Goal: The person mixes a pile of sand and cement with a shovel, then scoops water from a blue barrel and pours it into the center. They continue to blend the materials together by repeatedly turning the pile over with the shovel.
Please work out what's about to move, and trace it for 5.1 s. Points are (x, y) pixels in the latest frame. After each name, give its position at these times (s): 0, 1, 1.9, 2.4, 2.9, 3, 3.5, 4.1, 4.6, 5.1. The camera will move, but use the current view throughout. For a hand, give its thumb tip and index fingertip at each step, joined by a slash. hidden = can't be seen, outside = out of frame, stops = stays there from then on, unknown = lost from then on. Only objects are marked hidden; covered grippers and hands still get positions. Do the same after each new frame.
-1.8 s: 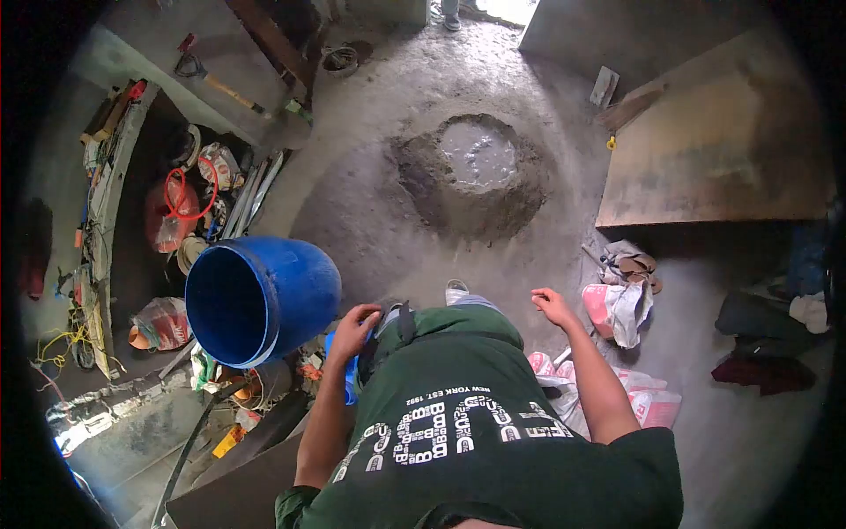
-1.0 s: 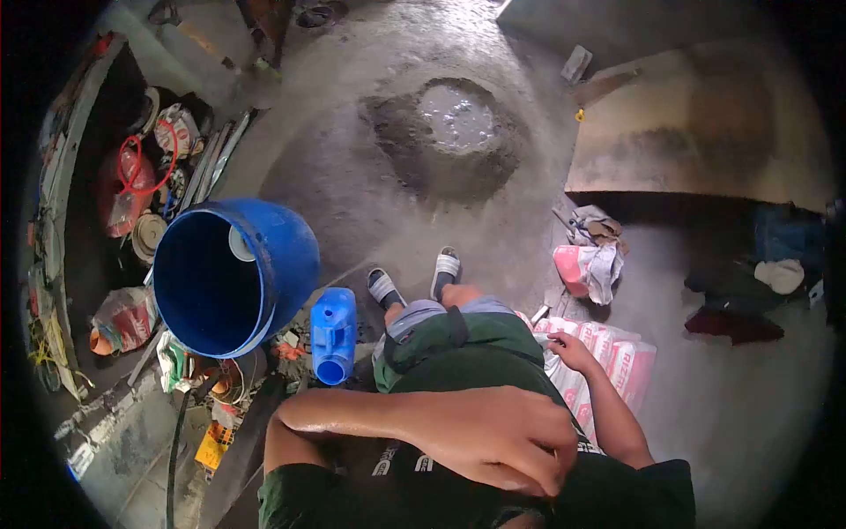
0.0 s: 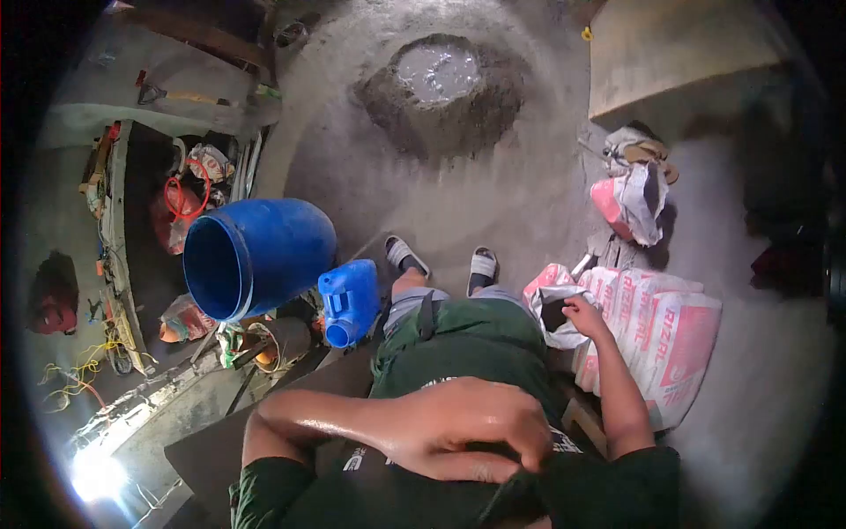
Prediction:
left hand: (510, 475)/(532, 460) (613, 528)/(619, 526) outside outside/(265, 520) (367, 350)/(363, 345) (386, 377)/(386, 371) (397, 397)/(400, 394) (403, 407)/(406, 406) (405, 385)/(411, 386) (337, 372)/(347, 374)
right hand: (564, 306)/(567, 299) (572, 351)/(572, 346) outside/(715, 526) (728, 525)/(727, 525) (608, 308)/(605, 295) (566, 368)/(562, 361) (544, 398)/(545, 390) (557, 383)/(556, 370) (546, 369)/(543, 357) (489, 365)/(491, 346)

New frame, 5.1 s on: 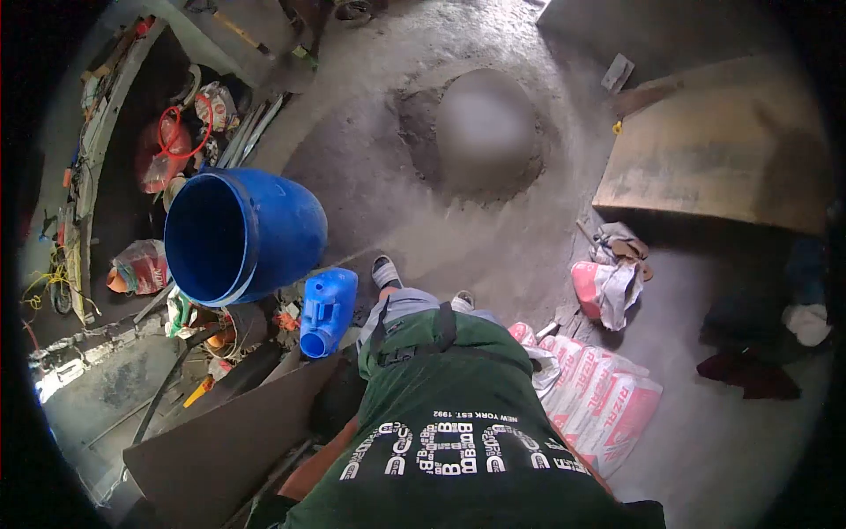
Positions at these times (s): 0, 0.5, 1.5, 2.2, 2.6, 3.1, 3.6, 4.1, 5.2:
left hand: (368, 407)/(372, 409) (304, 383)/(311, 388) (356, 367)/(362, 373) (369, 330)/(377, 336) (389, 334)/(384, 325) (380, 331)/(375, 325) (361, 327)/(352, 313) (323, 302)/(321, 278) (286, 173)/(281, 173)
right hand: (525, 420)/(523, 403) (473, 418)/(477, 396) (543, 360)/(544, 354) (559, 320)/(559, 319) (557, 309)/(554, 309) (549, 336)/(545, 333) (538, 335)/(534, 317) (441, 285)/(441, 276) (333, 148)/(340, 146)

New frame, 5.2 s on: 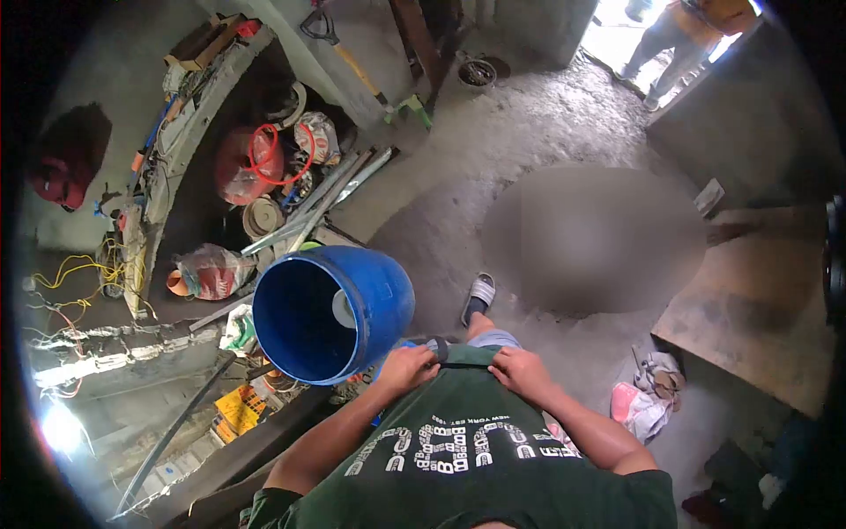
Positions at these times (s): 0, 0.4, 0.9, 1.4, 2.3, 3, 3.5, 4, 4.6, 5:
wooden-shafted shovel with black D-grip: (368, 82) (368, 82) (368, 82) (368, 82) (368, 82) (375, 91) (399, 95) (449, 118) (451, 153) (470, 160)
left hand: (440, 366)/(433, 359) (448, 285)/(437, 276) (418, 165)/(421, 155) (353, 118)/(362, 104) (315, 4)/outside (342, 8)/(339, 10) (428, 7)/(416, 17) (437, 11)/(430, 27) (431, 59)/(430, 74) (484, 71)/(475, 85)
right hand: (493, 368)/(498, 363) (521, 297)/(521, 286) (445, 166)/(449, 154) (394, 103)/(398, 99) (504, 188)/(505, 194) (378, 188)/(378, 193) (412, 218)/(409, 219) (423, 261)/(420, 260) (417, 252)/(414, 254) (446, 187)/(443, 197)

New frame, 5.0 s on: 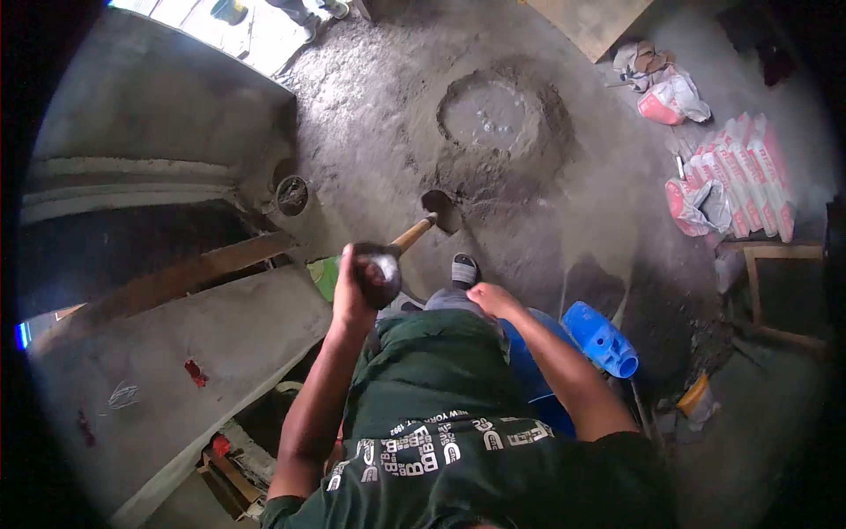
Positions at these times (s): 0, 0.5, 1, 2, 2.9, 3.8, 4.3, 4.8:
wooden-shafted shovel with black D-grip: (411, 237) (391, 261) (404, 274) (460, 277) (460, 282) (462, 256) (455, 290) (441, 278)
left hand: (347, 244)/(366, 259) (293, 328)/(308, 345) (254, 312)/(268, 323) (374, 277)/(374, 284) (368, 266)/(376, 274) (370, 286)/(379, 294) (352, 276)/(359, 285) (339, 291)/(347, 301)
right hand: (466, 292)/(471, 293) (406, 229)/(393, 238) (389, 230)/(384, 239) (459, 231)/(460, 235) (461, 242)/(460, 246) (438, 216)/(440, 219) (443, 250)/(444, 254) (423, 238)/(424, 242)

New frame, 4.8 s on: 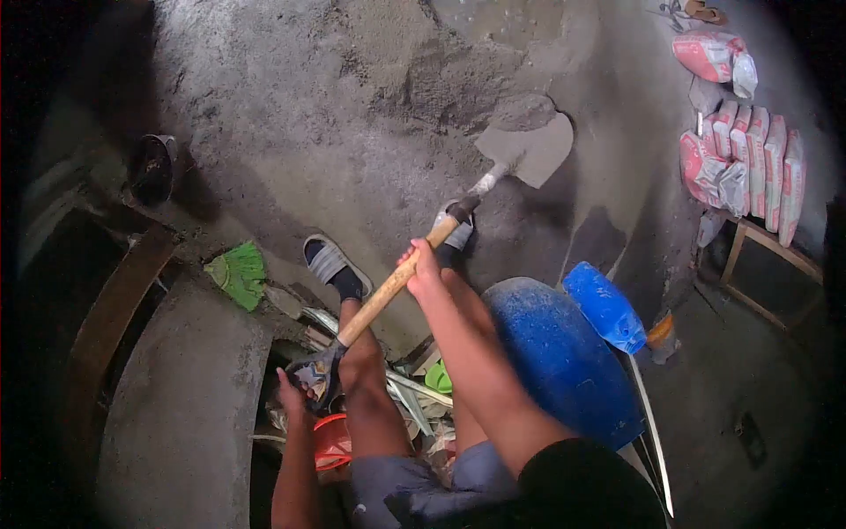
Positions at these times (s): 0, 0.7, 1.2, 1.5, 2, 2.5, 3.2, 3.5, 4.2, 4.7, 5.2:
wooden-shafted shovel with black D-grip: (418, 259) (424, 278) (375, 309) (392, 257) (413, 263) (370, 325) (384, 282) (375, 258) (297, 341) (346, 269) (408, 234)
left hand: (277, 364)/(297, 375) (278, 366)/(300, 379) (242, 386)/(258, 389) (262, 366)/(282, 374) (310, 376)/(324, 387) (244, 415)/(261, 417) (276, 403)/(295, 407) (294, 375)/(307, 385) (254, 477)/(268, 470) (273, 445)/(289, 439) (319, 402)/(341, 408)
right hand: (412, 235)/(414, 242) (449, 226)/(442, 235) (396, 263)/(399, 271) (407, 208)/(410, 216) (415, 218)/(419, 224) (388, 283)/(389, 287) (388, 242)/(389, 247) (378, 209)/(387, 211) (288, 293)/(293, 303) (345, 209)/(351, 219) (406, 166)/(412, 173)

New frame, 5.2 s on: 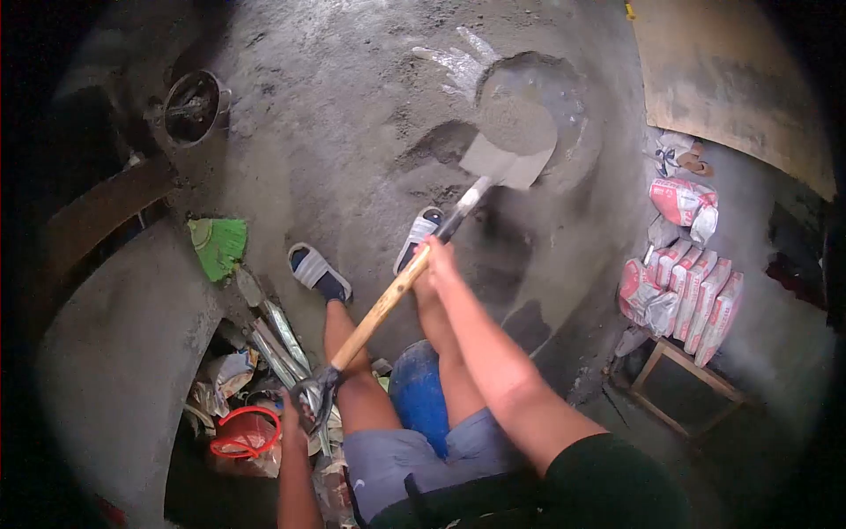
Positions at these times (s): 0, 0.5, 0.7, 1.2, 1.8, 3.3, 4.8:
wooden-shafted shovel with black D-grip: (407, 278) (380, 293) (332, 305) (363, 276) (425, 282) (427, 268) (391, 246)
left hand: (280, 386)/(298, 397) (235, 367)/(252, 374) (206, 398)/(222, 400) (234, 378)/(250, 381) (268, 384)/(288, 394) (272, 300)/(285, 320) (228, 295)/(239, 316)
right hand: (425, 231)/(425, 236) (437, 224)/(434, 233) (368, 242)/(366, 257) (387, 229)/(387, 237) (448, 238)/(445, 245) (449, 241)/(448, 244) (415, 219)/(414, 222)

